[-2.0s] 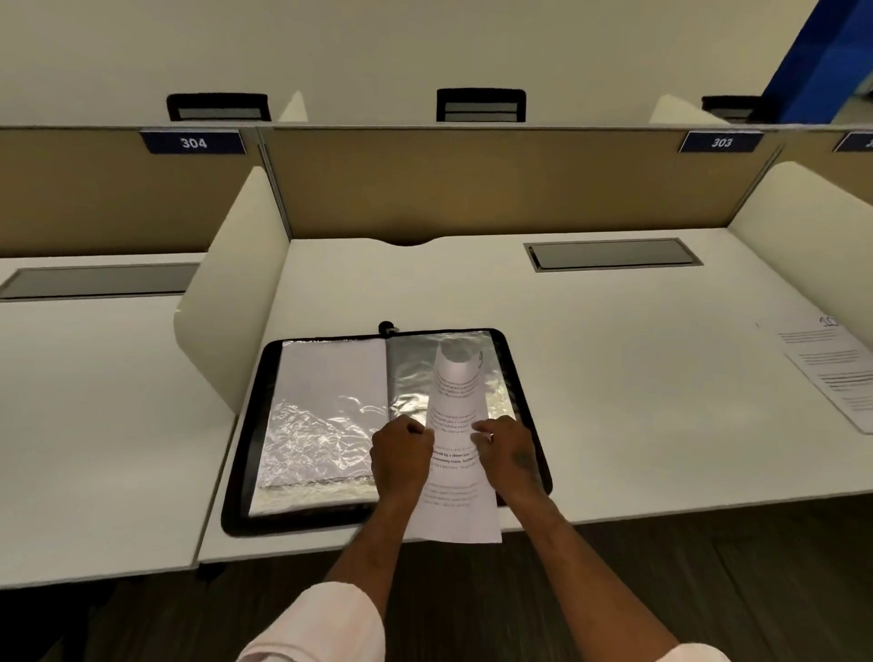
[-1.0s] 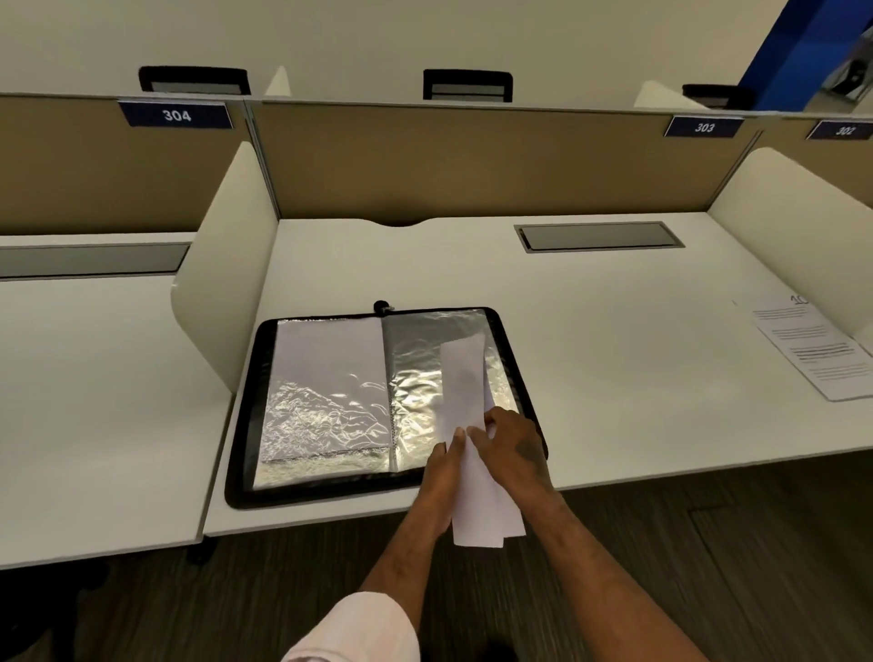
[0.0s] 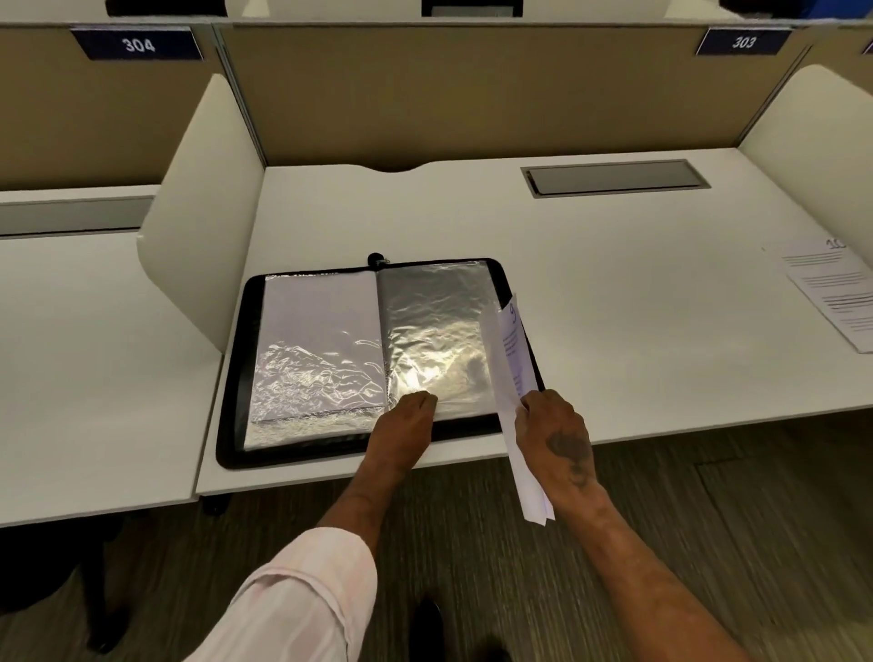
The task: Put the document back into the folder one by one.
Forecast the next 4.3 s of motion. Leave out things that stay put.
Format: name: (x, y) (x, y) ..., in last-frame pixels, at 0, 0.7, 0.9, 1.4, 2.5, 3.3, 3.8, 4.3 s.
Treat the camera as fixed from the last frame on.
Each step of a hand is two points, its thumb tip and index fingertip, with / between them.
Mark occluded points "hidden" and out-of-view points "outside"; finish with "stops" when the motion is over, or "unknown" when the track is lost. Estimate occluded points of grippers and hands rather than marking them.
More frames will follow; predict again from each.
printed sheet numbered 9: (517, 405) (515, 411) (468, 438) (499, 454) (461, 447) (467, 424) (454, 387) (449, 372)
left hand: (417, 434)/(427, 413) (425, 398)/(428, 398) (424, 393)/(421, 412) (426, 390)/(433, 396) (425, 410)/(425, 381) (436, 416)/(437, 381) (435, 414)/(434, 380) (425, 416)/(428, 383)
right hand: (518, 406)/(526, 406) (514, 418)/(516, 402) (467, 463)/(466, 435) (524, 548)/(512, 498) (488, 426)/(487, 417) (506, 452)/(512, 445) (486, 406)/(496, 403) (496, 417)/(504, 407)

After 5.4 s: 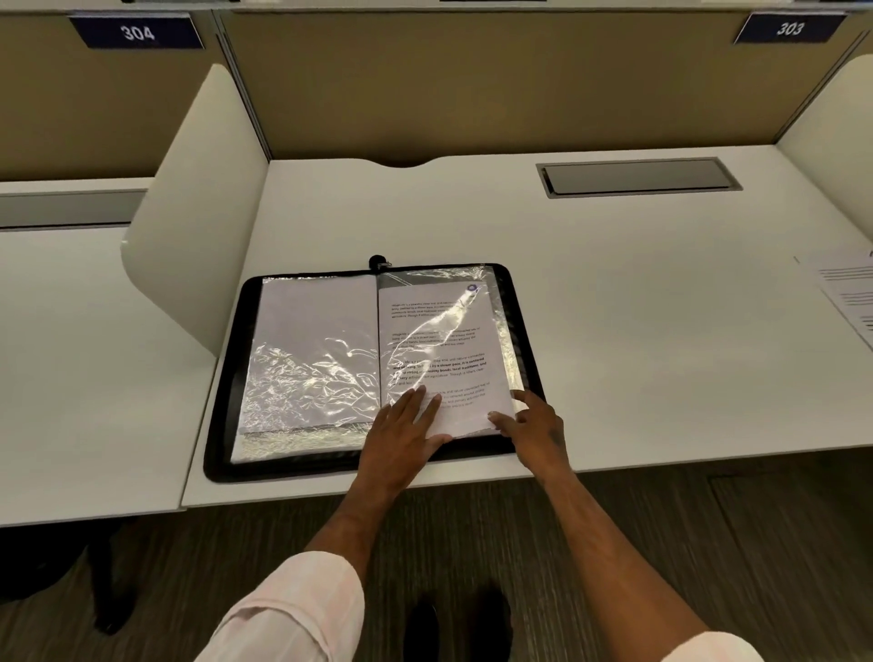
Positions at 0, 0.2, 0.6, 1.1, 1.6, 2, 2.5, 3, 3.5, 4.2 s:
printed sheet numbered 9: (441, 358) (444, 350) (441, 338) (436, 346) (336, 335) (315, 355) stops
left hand: (447, 437)/(431, 401) (450, 432)/(432, 395) (449, 416)/(434, 381) (471, 439)/(449, 380) (306, 387)/(266, 344) (257, 440)/(256, 429) (306, 395)/(277, 362) (490, 324)/(450, 270) (742, 336)/(695, 273) outside/(867, 253)
right hand: (489, 413)/(508, 393) (497, 422)/(512, 396) (496, 421)/(514, 393) (478, 400)/(497, 342) (353, 398)/(353, 361) (363, 463)/(377, 407) (386, 398)/(420, 357) (557, 344)/(584, 313) (832, 365)/(841, 313) outside

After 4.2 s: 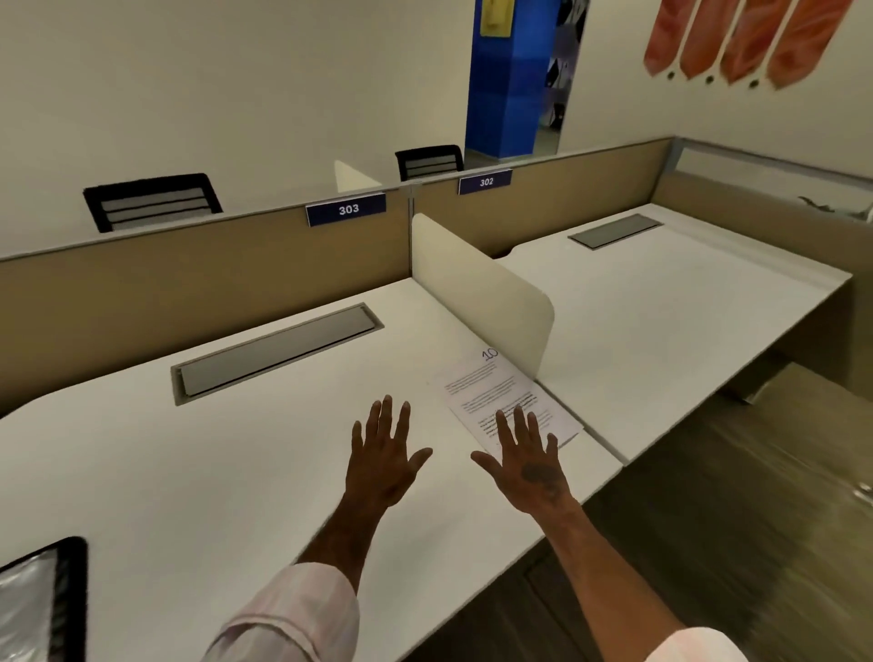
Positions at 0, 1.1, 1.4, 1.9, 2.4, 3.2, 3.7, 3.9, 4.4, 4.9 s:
printed sheet numbered 10: (505, 405) (505, 405) (505, 405) (480, 411) (486, 408) (385, 463) outside outside outside outside
left hand: (428, 443)/(400, 400) (508, 399)/(469, 402) (486, 401)/(442, 409) (469, 418)/(435, 430) (462, 419)/(439, 414) (337, 507)/(335, 509) outside outside outside outside
right hand: (481, 450)/(507, 408) (510, 409)/(516, 426) (491, 416)/(501, 431) (492, 411)/(509, 381) (495, 390)/(502, 387) (402, 427)/(415, 434) (267, 599)/(284, 606) outside outside outside

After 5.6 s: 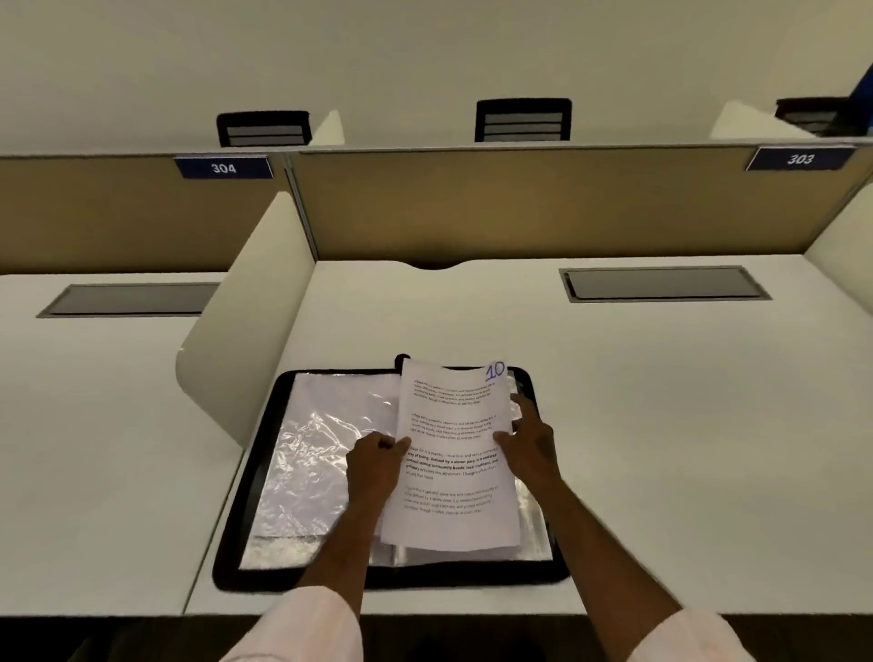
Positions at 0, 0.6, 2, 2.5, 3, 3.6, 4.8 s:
printed sheet numbered 10: (452, 453) (467, 494) (513, 540) (531, 535) (529, 548) (465, 633) (462, 629)
left hand: (406, 438)/(399, 452) (466, 499)/(460, 502) (443, 569)/(435, 543) (427, 541)/(431, 542) (439, 527)/(430, 541) (425, 526)/(428, 525) (416, 541)/(418, 540)
right hand: (502, 436)/(509, 401) (461, 468)/(475, 501) (514, 514)/(521, 531) (533, 511)/(542, 516) (535, 532)/(544, 524) (458, 642)/(456, 604) (446, 598)/(479, 564)

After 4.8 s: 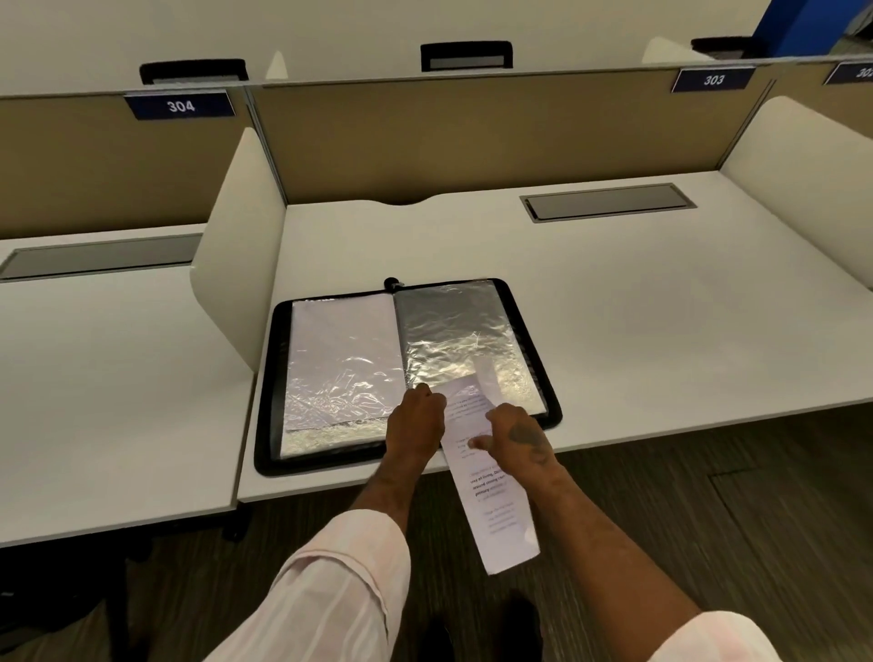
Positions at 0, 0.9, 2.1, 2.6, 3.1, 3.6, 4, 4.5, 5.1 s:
printed sheet numbered 10: (484, 461) (475, 426) (461, 376) (460, 363) (459, 351) (460, 339) stops
left hand: (436, 406)/(436, 408) (431, 431)/(428, 429) (430, 436)/(428, 434) (428, 429)/(430, 418) (459, 418)/(449, 397) (459, 413)/(454, 401) (453, 412)/(453, 407) (414, 399)/(396, 377) (344, 377)/(297, 364)
right hand: (470, 437)/(491, 413) (506, 454)/(516, 440) (504, 419)/(514, 413) (507, 394)/(521, 381) (502, 379)/(522, 378) (509, 385)/(525, 377) (516, 389)/(526, 380) (511, 362)/(518, 357) (381, 380)/(391, 362)

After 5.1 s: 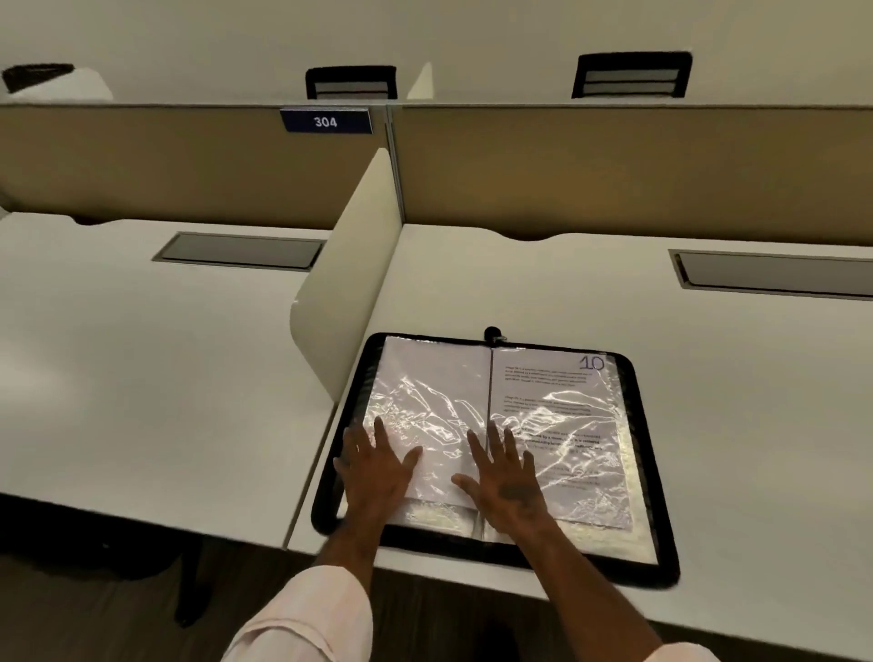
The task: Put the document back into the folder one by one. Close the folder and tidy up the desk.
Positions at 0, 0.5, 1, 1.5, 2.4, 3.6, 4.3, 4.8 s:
black zip folder with plastic sleeves: (488, 450) (488, 450) (488, 450) (488, 450) (488, 450) (486, 441) (582, 457) (589, 448)
left hand: (419, 446)/(375, 415) (420, 440)/(363, 411) (437, 432)/(405, 397) (584, 467)/(570, 422) (557, 462)/(525, 413) (378, 420)/(335, 404) (563, 354)/(556, 350) (584, 471)/(553, 421)
right hand: (458, 468)/(474, 437) (457, 466)/(467, 424) (463, 424)/(482, 416) (547, 396)/(563, 408) (568, 464)/(587, 424) (571, 463)/(584, 424) (662, 349)/(632, 368) (635, 446)/(653, 423)

